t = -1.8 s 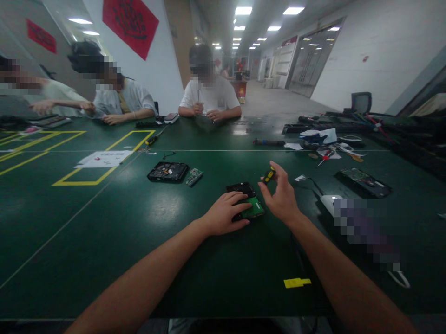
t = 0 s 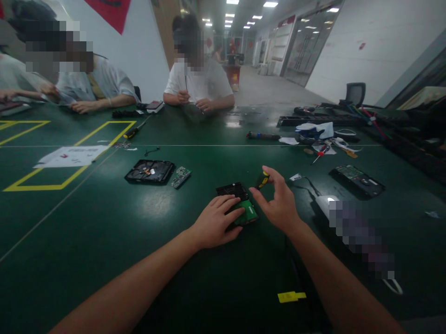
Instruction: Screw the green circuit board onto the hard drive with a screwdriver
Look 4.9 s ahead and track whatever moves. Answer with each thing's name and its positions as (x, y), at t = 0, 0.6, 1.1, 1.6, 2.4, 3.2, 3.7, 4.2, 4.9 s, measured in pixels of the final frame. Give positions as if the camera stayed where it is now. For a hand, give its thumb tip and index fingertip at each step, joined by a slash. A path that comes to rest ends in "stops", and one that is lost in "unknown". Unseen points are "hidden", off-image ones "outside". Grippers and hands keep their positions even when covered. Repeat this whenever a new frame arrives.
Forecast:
left hand: (239, 228)/(245, 211) (240, 228)/(245, 210) (240, 228)/(245, 211) (240, 230)/(244, 201) (240, 233)/(245, 210) stops

